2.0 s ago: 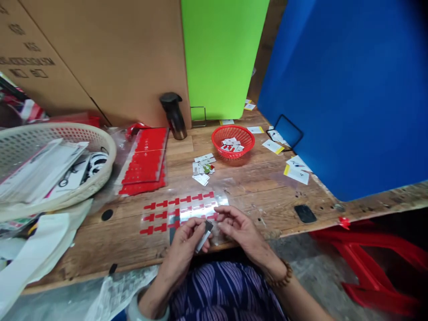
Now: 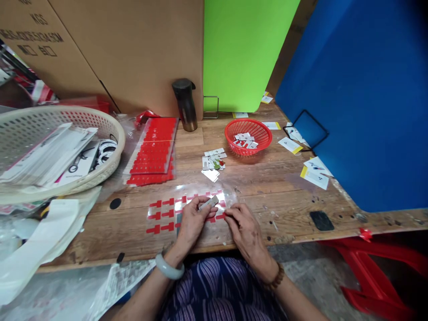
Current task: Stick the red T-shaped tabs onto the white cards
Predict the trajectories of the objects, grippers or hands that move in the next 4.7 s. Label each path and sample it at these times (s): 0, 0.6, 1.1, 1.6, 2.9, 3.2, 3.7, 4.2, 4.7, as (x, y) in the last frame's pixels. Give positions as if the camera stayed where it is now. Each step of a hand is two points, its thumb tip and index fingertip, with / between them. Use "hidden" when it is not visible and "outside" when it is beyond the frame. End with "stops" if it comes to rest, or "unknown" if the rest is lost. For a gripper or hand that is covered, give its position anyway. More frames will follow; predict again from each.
white card: (209, 204) (209, 204) (212, 226) (215, 228) (213, 221) stops
red T-shaped tab: (221, 217) (226, 224) (223, 226) (223, 229) (221, 222) stops
left hand: (215, 204)/(211, 200) (215, 204)/(210, 199) (220, 234)/(215, 220) (224, 237)/(218, 222) (223, 223)/(217, 217) (224, 223)/(217, 217) (223, 227)/(214, 219) (225, 227)/(216, 220) (220, 226)/(212, 219)
right hand: (230, 217)/(223, 216) (235, 224)/(235, 228) (230, 224)/(233, 227) (230, 227)/(231, 231) (227, 227)/(228, 232) (230, 226)/(229, 230) (229, 222)/(227, 226) (230, 223)/(225, 227) (237, 210)/(233, 202)

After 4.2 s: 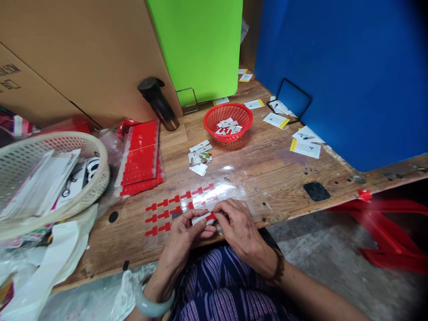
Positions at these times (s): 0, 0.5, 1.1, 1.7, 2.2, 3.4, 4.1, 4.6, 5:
white card: (203, 218) (201, 217) (200, 220) (221, 144) hidden hidden hidden hidden hidden
white card: hidden hidden hidden hidden hidden (203, 195) (223, 224) (207, 191) (209, 183)
red T-shaped tab: (211, 217) (210, 215) (210, 218) (225, 145) hidden hidden hidden hidden hidden
clear plastic sheet of red tabs: (190, 208) (190, 208) (190, 208) (192, 211) (198, 210) (206, 208) stops
left hand: (213, 219)/(207, 213) (209, 219)/(204, 213) (210, 220)/(206, 214) (200, 212)/(201, 201) (216, 217)/(222, 203) (204, 198)/(210, 197) (221, 223)/(221, 229) (211, 190)/(210, 191) (214, 182)/(213, 179)
right hand: (220, 213)/(215, 218) (225, 199)/(220, 193) (208, 210)/(213, 219) (226, 151)/(231, 152) (196, 151)/(194, 148) (198, 196)/(207, 189) (226, 225)/(223, 211) (233, 183)/(230, 187) (233, 185)/(228, 187)

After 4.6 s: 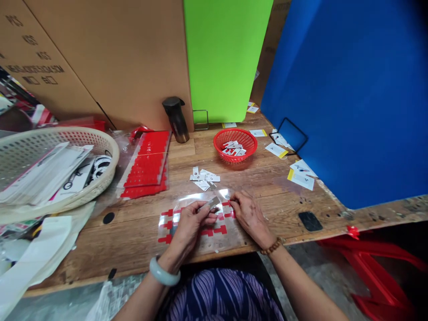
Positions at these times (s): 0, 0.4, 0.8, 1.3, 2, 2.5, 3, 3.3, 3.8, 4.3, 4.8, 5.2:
white card: (211, 204) (212, 198) (213, 197) (212, 199) (210, 227) (211, 227) (211, 226) (210, 225) stops
red T-shaped tab: (226, 203) (227, 203) (228, 202) (229, 204) (218, 228) stops
left hand: (215, 205)/(213, 206) (218, 197)/(216, 194) (217, 200)/(216, 195) (215, 203)/(214, 195) (215, 234)/(217, 220) (218, 234)/(219, 220) (217, 235)/(219, 220) (220, 229)/(218, 221) (219, 227)/(214, 220) (217, 228)/(213, 221) (218, 229)/(212, 222) (215, 230)/(211, 222)
right hand: (235, 201)/(231, 204) (235, 203)/(229, 204) (234, 203)/(232, 207) (234, 206)/(237, 209) (225, 226)/(226, 228) (226, 226)/(226, 229) (226, 225)/(224, 228) (225, 226)/(224, 230) (226, 226)/(223, 229) (224, 224)/(222, 226) (223, 225)/(220, 225) (233, 212)/(228, 211)

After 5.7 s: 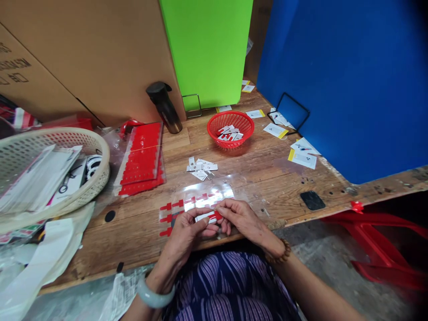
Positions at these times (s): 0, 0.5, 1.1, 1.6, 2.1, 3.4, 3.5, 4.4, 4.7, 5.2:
white card: (206, 217) (209, 208) hidden hidden hidden hidden hidden hidden hidden hidden
white card: hidden hidden hidden (215, 171) (206, 202) (212, 202) (212, 202) (210, 201) (211, 204) (213, 219)
red T-shaped tab: (216, 216) (216, 207) hidden hidden hidden hidden hidden hidden hidden hidden
red T-shaped tab: hidden hidden (229, 202) (229, 202) hidden (228, 202) (228, 202) (229, 207) (232, 208) (221, 218)
left hand: (215, 219)/(212, 212) (211, 208)/(209, 202) (212, 209)/(210, 204) (210, 205)/(209, 202) (212, 205)/(211, 205) (216, 202)/(213, 201) (216, 201)/(213, 200) (215, 202)/(211, 198) (216, 208)/(212, 201) (220, 227)/(218, 213)
right hand: (216, 210)/(215, 215) (216, 207)/(220, 203) (220, 160)/(217, 158) (223, 173)/(223, 176) (214, 211)/(214, 210) (237, 199)/(233, 203) (237, 199)/(234, 204) (237, 208)/(237, 214) (239, 210)/(241, 210) (228, 216)/(229, 219)

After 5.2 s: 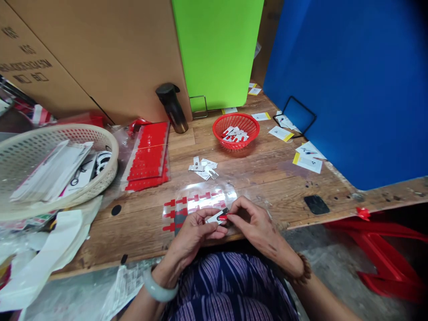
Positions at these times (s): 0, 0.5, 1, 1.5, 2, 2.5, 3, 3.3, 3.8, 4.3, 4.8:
left hand: (222, 225)/(220, 212) (225, 226)/(222, 213) (225, 226)/(222, 213) (224, 220)/(223, 213) (224, 215)/(218, 211) (224, 216)/(219, 213) (223, 214)/(219, 209) (223, 216)/(218, 212) (224, 219)/(219, 214) stops
right hand: (230, 215)/(232, 218) (232, 217)/(231, 220) (232, 216)/(230, 219) (232, 217)/(230, 220) (230, 218)/(228, 221) (232, 213)/(229, 218) (227, 217)/(225, 220) (229, 214)/(227, 216) (230, 216)/(226, 218) (229, 216)/(226, 219) (227, 216)/(221, 219)

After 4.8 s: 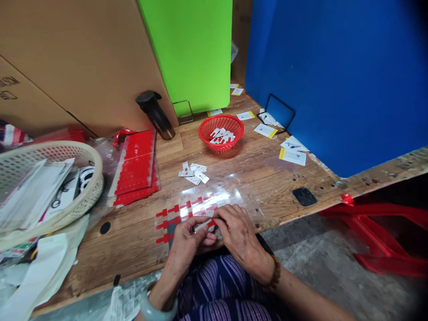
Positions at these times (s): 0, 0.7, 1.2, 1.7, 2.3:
white card: (204, 225) (204, 225) (207, 231) (213, 240) (208, 233)
red T-shaped tab: (211, 223) (214, 222) (215, 231) stops
left hand: (214, 225)/(210, 220) (212, 226)/(208, 220) (218, 232)/(213, 224) (228, 240)/(221, 237) (218, 234)/(211, 229)
right hand: (219, 220)/(214, 223) (224, 211)/(219, 217) (215, 221)/(218, 228) (222, 235)/(224, 238) (284, 224)/(284, 209)

